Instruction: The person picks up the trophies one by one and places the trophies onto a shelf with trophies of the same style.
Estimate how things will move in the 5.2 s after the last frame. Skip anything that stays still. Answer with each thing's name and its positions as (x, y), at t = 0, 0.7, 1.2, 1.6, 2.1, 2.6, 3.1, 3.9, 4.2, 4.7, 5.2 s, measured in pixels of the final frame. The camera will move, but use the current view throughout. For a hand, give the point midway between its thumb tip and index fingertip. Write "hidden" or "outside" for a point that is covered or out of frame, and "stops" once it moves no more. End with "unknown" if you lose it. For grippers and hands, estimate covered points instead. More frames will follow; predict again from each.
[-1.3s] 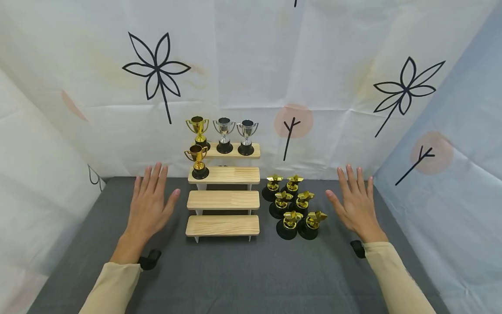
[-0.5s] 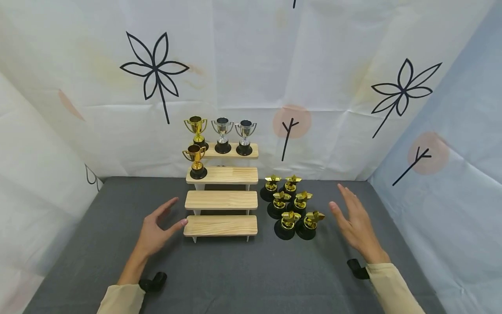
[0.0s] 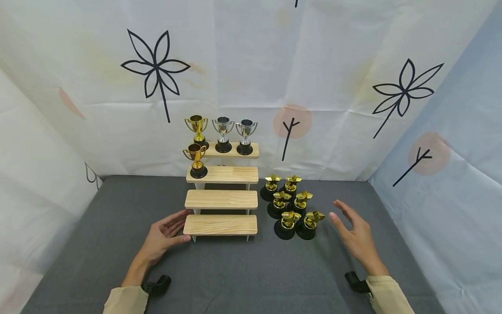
gold star trophy with black base: (310, 226) (310, 226) (309, 225) (308, 225) (310, 225) (315, 218) (320, 204) (290, 187) (279, 184) (258, 176) (242, 171)
right hand: (334, 209) (322, 219) (315, 218) (314, 218) (316, 218) (321, 210) (328, 196) (298, 178) (286, 173) (262, 164) (243, 159)

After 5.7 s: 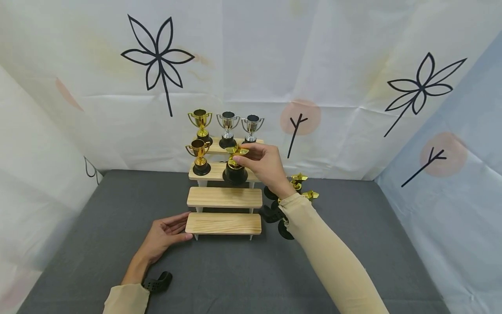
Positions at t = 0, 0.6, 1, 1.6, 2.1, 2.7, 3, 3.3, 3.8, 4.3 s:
right hand: (234, 152) (228, 151) (226, 149) (227, 148) (228, 147) (245, 152) (257, 157) (268, 165) (281, 178) (294, 190)

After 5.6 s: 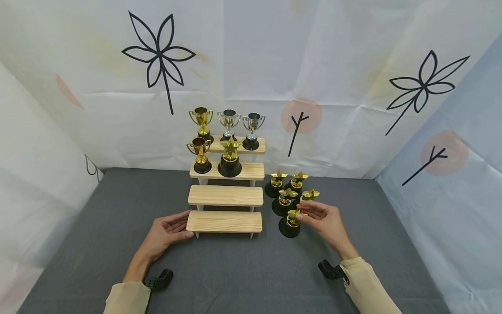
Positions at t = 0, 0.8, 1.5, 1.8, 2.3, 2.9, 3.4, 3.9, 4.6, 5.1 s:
gold star trophy with black base: (292, 223) (292, 223) (292, 221) (290, 220) (286, 216) (283, 205) (277, 193) (274, 184) (265, 169) (259, 164)
right hand: (297, 211) (296, 215) (296, 213) (295, 211) (292, 207) (288, 194) (284, 183) (279, 171) (270, 155) (262, 150)

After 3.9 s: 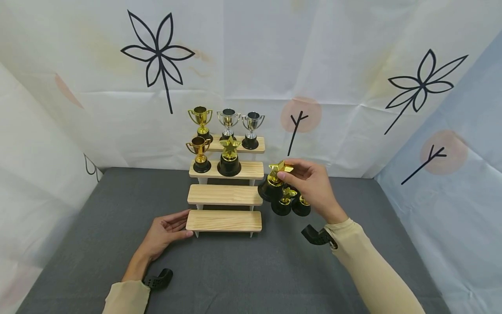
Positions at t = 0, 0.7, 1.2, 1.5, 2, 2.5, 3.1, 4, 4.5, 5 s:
gold star trophy with black base: (273, 182) (265, 168) (259, 163) (256, 161) stops
right hand: (279, 170) (269, 155) (261, 150) (258, 148) (255, 148) (254, 148) (253, 148) (253, 148) (254, 149) (263, 150)

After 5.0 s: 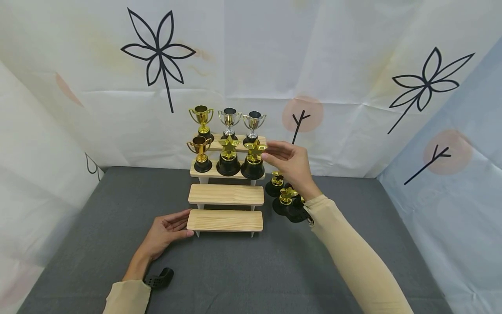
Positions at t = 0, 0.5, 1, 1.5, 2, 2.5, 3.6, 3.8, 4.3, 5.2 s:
gold star trophy with black base: (302, 203) (302, 203) (302, 203) (302, 203) (302, 203) (302, 203) (305, 203) (306, 203) (309, 203) (314, 192)
right hand: (264, 150) (278, 155) (289, 165) (302, 173) (314, 179) (315, 186) (312, 195) (312, 195) (316, 194) (324, 184)

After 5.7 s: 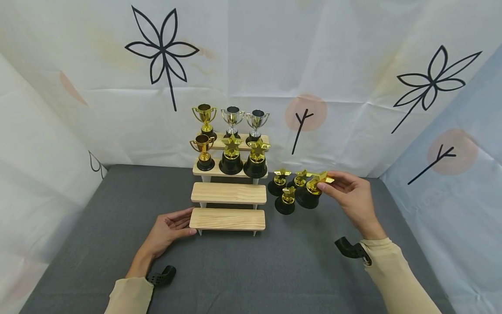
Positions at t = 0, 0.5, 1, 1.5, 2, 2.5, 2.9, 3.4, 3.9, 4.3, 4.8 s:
gold star trophy with black base: (312, 191) (298, 191) (278, 192) (264, 192) (252, 190) (246, 189) (244, 189) (236, 188) (227, 188) (219, 187) (211, 186)
right hand: (321, 181) (308, 183) (286, 186) (270, 183) (256, 179) (247, 180) (245, 180) (236, 178) (225, 177) (216, 176) (208, 176)

